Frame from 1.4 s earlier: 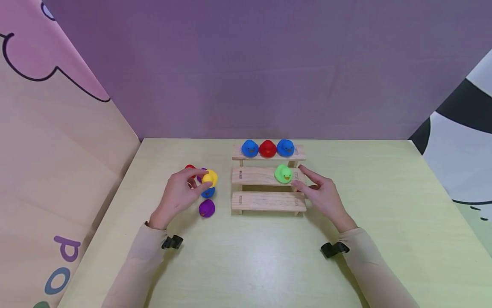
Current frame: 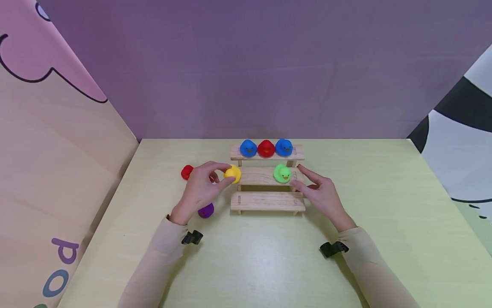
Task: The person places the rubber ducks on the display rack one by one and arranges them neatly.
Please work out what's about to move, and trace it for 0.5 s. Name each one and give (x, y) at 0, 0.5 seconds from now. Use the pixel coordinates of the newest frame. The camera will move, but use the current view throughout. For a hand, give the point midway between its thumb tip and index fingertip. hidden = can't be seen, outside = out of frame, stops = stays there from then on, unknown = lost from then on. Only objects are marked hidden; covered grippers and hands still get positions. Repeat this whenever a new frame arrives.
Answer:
yellow rubber duck: (233, 175) (247, 175)
left hand: (243, 174) (256, 174)

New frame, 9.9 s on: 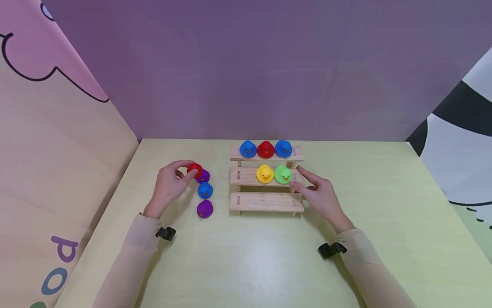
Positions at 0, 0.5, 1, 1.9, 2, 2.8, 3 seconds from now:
red rubber duck: (195, 171) (202, 171) (209, 171) (221, 171) (222, 171) (233, 173) (236, 173)
left hand: (207, 167) (214, 168) (220, 169) (230, 169) (231, 169) (242, 171) (245, 171)

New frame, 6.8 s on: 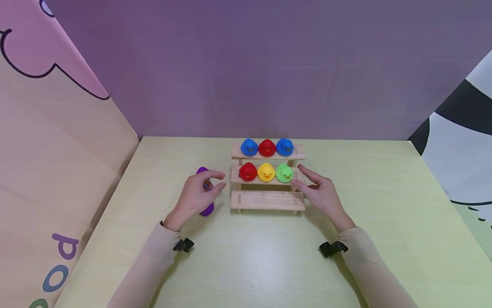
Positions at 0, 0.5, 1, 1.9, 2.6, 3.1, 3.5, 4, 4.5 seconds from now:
purple rubber duck: (208, 210) (208, 210) (208, 210) (206, 207) (205, 208) (207, 206) (211, 205) (216, 199) (225, 197)
left hand: (235, 180) (225, 187) (221, 195) (218, 205) (217, 206) (219, 203) (222, 203) (227, 197) (234, 195)

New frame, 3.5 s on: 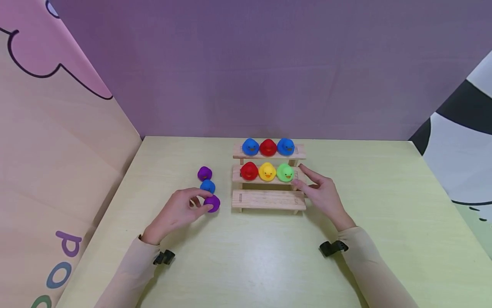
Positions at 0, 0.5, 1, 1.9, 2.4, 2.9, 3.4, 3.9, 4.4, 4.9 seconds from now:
purple rubber duck: (212, 204) (217, 198) (226, 196) (242, 195) (250, 196) (260, 196) (265, 196) (271, 198) (276, 198) (282, 200)
left hand: (223, 202) (228, 197) (236, 195) (251, 194) (258, 194) (268, 193) (273, 195) (278, 196) (284, 196) (292, 199)

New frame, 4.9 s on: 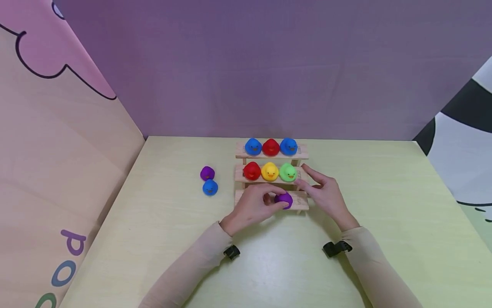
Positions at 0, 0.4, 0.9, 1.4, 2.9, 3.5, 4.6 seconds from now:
left hand: (295, 199) (298, 196) (299, 196) (299, 196) (271, 194) (253, 190) (219, 179)

